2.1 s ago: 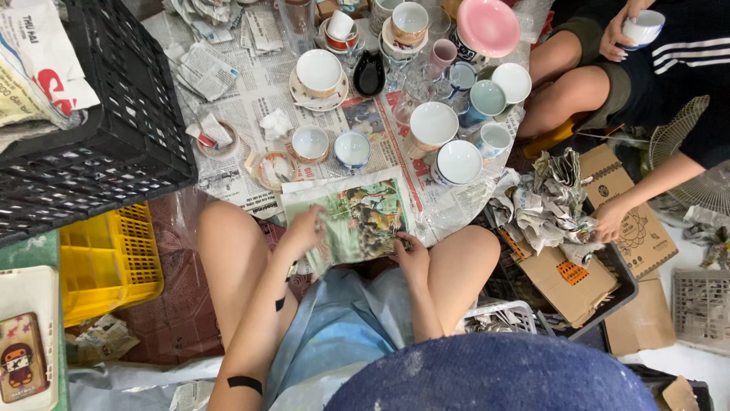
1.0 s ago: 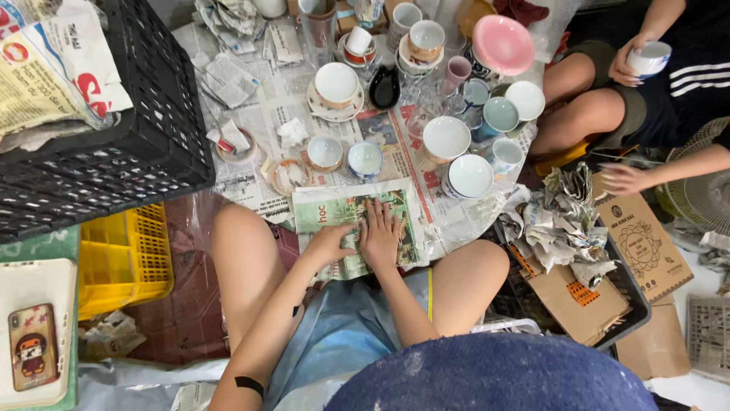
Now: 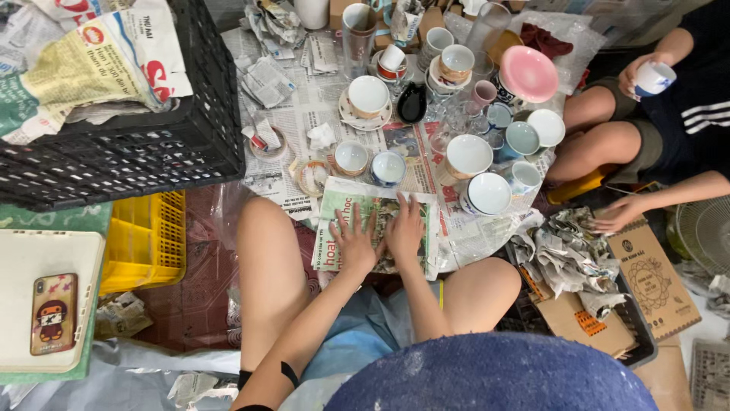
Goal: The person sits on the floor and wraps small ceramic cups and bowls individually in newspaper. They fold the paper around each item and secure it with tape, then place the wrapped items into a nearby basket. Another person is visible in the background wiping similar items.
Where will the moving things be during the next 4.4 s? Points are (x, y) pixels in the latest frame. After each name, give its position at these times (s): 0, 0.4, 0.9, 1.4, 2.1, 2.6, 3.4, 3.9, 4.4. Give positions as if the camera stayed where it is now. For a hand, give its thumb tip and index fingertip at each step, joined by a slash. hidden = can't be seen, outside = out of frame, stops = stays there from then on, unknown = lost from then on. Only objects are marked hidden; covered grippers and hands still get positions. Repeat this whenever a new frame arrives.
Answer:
green printed newspaper sheet: (376, 228) (375, 230) (378, 228) (378, 228) (381, 227) (398, 233) (404, 234) (393, 232) (385, 225)
small blue and white ceramic cup: (388, 169) (398, 173) (383, 234) (376, 232) (376, 230) (387, 234) hidden hidden hidden
left hand: (387, 239)/(374, 211) (389, 242)/(369, 211) (393, 256)/(359, 208) (384, 254)/(362, 213) (346, 239)/(342, 234) (389, 254)/(380, 216) (388, 244)/(385, 210) (384, 245)/(384, 213) (365, 248)/(378, 210)
right hand: (395, 221)/(403, 197) (395, 191)/(402, 182) (394, 221)/(395, 227) (386, 222)/(392, 218) (367, 245)/(392, 215) (384, 252)/(393, 215) (420, 237)/(434, 239) (392, 224)/(395, 226) (384, 229)/(381, 220)

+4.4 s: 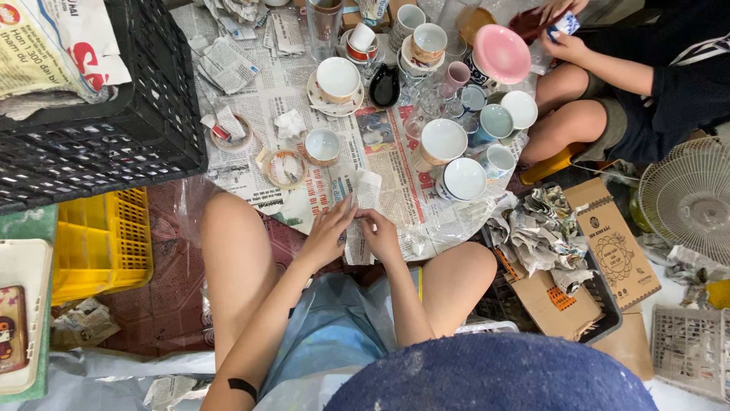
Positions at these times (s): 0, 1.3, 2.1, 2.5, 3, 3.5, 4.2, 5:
roll of beige masking tape: (285, 169) (284, 171) (293, 200) (300, 199) (296, 196) (299, 197) (297, 204) (295, 206)
left hand: (344, 242)/(355, 203) (292, 196)/(289, 181) (310, 208)/(310, 202) (318, 216)/(319, 199) (317, 210)/(315, 207) (318, 207)/(317, 191) (316, 201)/(315, 198) (319, 212)/(326, 190)
right hand: (362, 221)/(358, 213) (339, 195)/(342, 193) (323, 215)/(325, 208) (321, 210)/(325, 199) (322, 205)/(324, 199) (332, 196)/(339, 182) (323, 204)/(326, 199) (343, 189)/(356, 174)

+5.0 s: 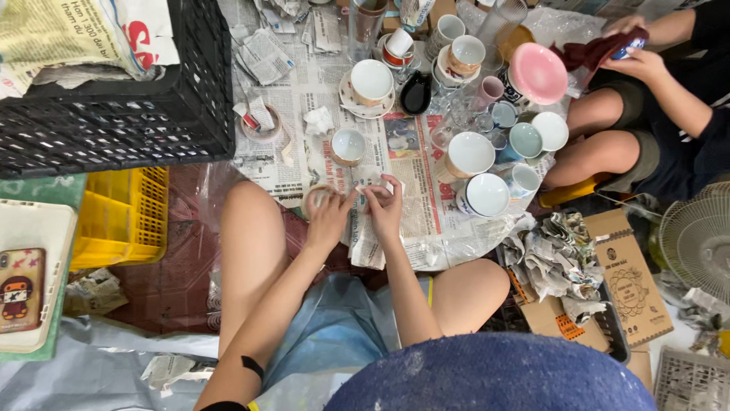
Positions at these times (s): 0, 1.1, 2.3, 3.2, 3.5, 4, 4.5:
left hand: (341, 210)/(351, 190) (367, 227)/(364, 211) (365, 232)/(364, 226) (366, 234)/(366, 222) (364, 232)/(365, 225) (349, 239)/(368, 224) (354, 242)/(363, 234)
right hand: (367, 191)/(382, 177) (382, 205)/(396, 192) (364, 214)/(383, 204) (377, 221)/(388, 216) (378, 221)/(388, 216) (382, 261)/(372, 244) (385, 247)/(380, 240)

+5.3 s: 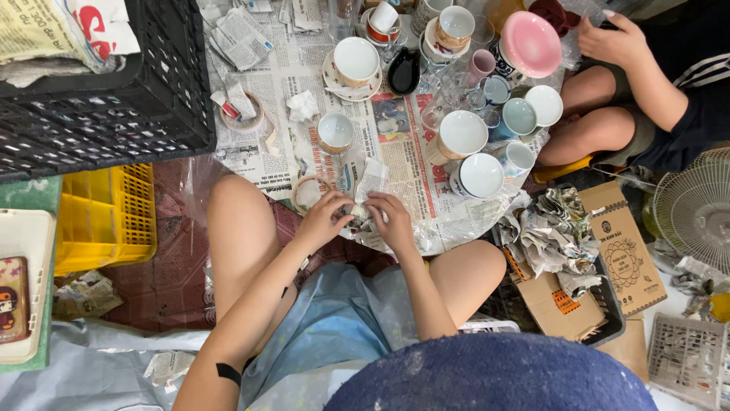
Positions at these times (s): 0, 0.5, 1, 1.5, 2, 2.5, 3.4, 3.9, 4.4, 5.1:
left hand: (352, 218)/(352, 205) (355, 222)/(351, 208) (356, 217)/(346, 208) (352, 221)/(340, 194) (327, 214)/(320, 211) (323, 214)/(317, 208) (311, 212)/(308, 203) (316, 209)/(318, 202) (320, 208)/(318, 206) (337, 242)/(341, 216)
right hand: (368, 208)/(367, 201) (371, 219)/(372, 210) (371, 212)/(372, 210) (356, 191)/(353, 200) (340, 195)/(339, 187) (333, 207)/(332, 193) (332, 207)/(344, 179) (325, 210)/(329, 205) (329, 209)/(331, 204) (351, 196)/(358, 175)

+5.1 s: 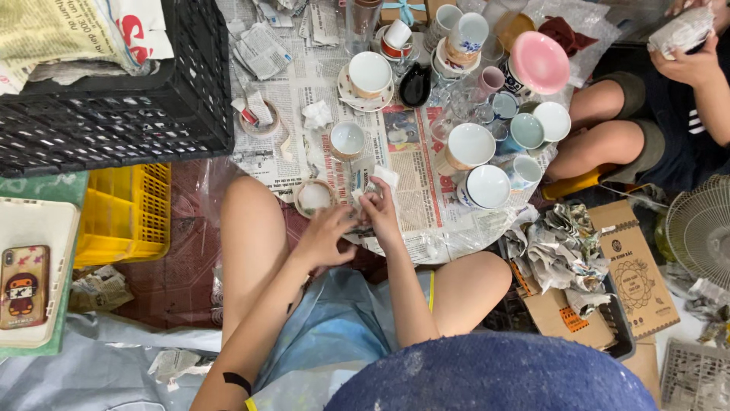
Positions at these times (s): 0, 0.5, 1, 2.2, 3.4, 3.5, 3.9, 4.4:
left hand: (347, 243)/(351, 218) (360, 230)/(366, 218) (364, 217)/(366, 210) (371, 221)/(362, 199) (364, 225)/(368, 204) (363, 226)/(366, 202) (354, 199)/(346, 182) (366, 178)/(362, 172)
right hand: (362, 199)/(370, 179) (404, 201)/(402, 186) (376, 230)/(389, 235) (373, 214)/(386, 199) (373, 211)/(378, 196) (369, 221)/(378, 200) (368, 230)/(377, 205) (367, 231)/(378, 205)

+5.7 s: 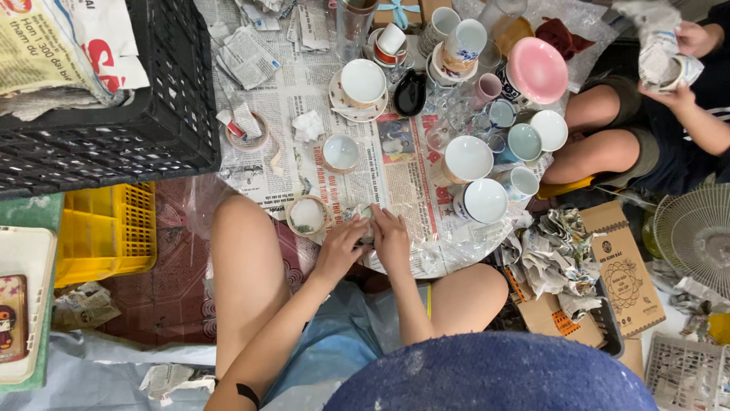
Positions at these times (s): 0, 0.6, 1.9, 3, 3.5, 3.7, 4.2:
green printed newspaper sheet: (365, 229) (359, 231) (347, 231) (347, 232) (346, 231) (349, 231) (355, 231)
roll of beige masking tape: (306, 215) (306, 215) (323, 192) (316, 210) (312, 213) (287, 202) (290, 198)
left hand: (364, 247)/(366, 228) (361, 249)/(364, 234) (338, 208)/(332, 199) (332, 208)/(331, 205) (328, 209)/(323, 204) (307, 193)/(302, 187) (339, 222)/(331, 189)
right hand: (375, 223)/(374, 206) (378, 187)/(371, 208) (348, 201)/(354, 198) (339, 207)/(350, 200) (334, 208)/(344, 205) (341, 210)/(353, 207) (362, 202)/(379, 186)

